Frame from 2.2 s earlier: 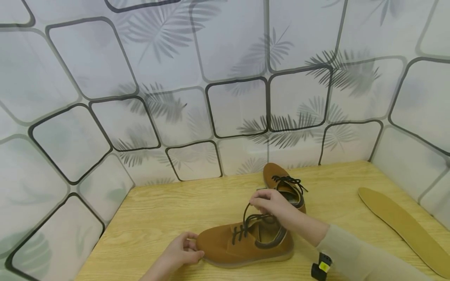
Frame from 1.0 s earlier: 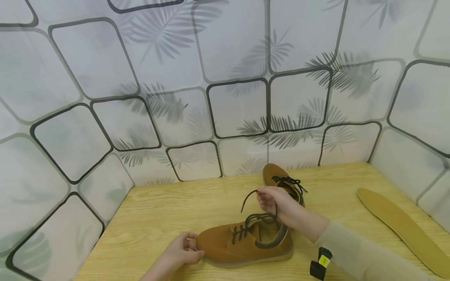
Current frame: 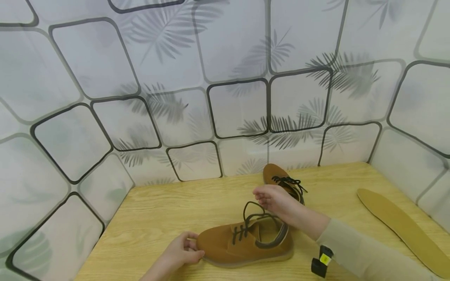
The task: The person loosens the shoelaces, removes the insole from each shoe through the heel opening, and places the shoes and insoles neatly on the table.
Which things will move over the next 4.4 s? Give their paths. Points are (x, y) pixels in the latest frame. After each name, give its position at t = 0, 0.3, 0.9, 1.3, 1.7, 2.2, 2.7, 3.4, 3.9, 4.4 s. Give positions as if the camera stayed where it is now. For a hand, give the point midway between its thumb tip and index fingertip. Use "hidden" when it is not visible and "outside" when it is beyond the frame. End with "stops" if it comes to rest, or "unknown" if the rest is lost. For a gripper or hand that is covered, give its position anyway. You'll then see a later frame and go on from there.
right hand: (253, 192) (254, 193) (257, 195) (258, 201) (262, 211) (263, 220) (263, 225) (265, 232) (267, 239) (266, 238)

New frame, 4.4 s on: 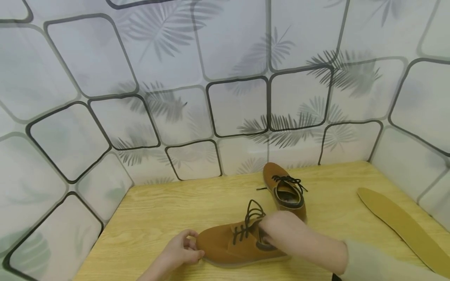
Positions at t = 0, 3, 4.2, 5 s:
right hand: (266, 238) (266, 233) (266, 230) (256, 225)

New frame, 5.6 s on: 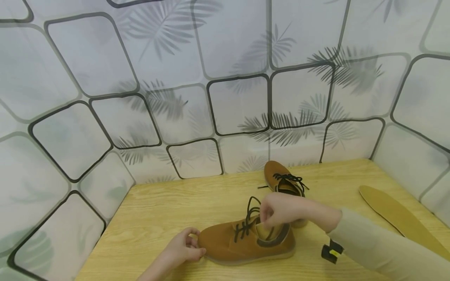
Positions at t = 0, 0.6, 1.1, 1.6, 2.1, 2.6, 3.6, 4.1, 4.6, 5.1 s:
right hand: (264, 228) (259, 214) (270, 216) (285, 217) (290, 220) (285, 224) (285, 224) (284, 225) (287, 223) (287, 223)

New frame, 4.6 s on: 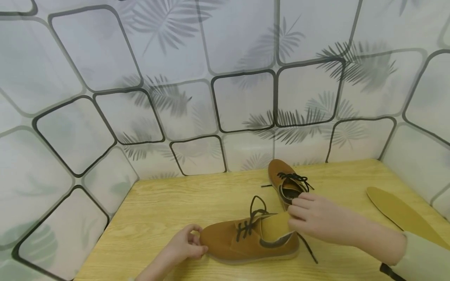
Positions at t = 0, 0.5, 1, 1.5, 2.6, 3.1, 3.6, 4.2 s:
tan insole: (273, 227) (273, 227) (273, 227) (274, 227) (279, 224) (283, 222) (287, 219) (292, 217)
right hand: (291, 225) (291, 224) (292, 225) (294, 223) (311, 213) (315, 209) (318, 206) (323, 204)

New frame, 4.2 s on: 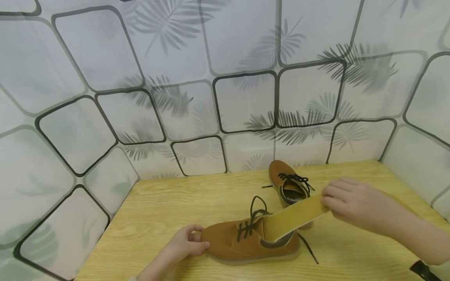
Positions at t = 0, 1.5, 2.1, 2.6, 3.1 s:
tan insole: (293, 217) (309, 210) (319, 207) (331, 199) (343, 191)
right hand: (324, 204) (346, 196) (360, 195) (375, 188) (387, 182)

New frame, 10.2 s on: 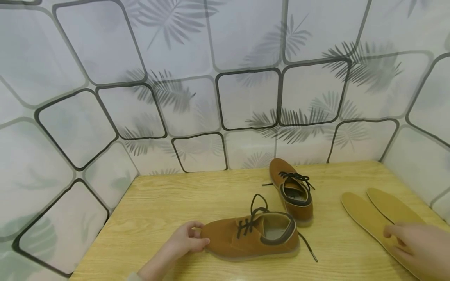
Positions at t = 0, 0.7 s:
tan insole: (380, 229) (366, 215)
right hand: (384, 242) (354, 231)

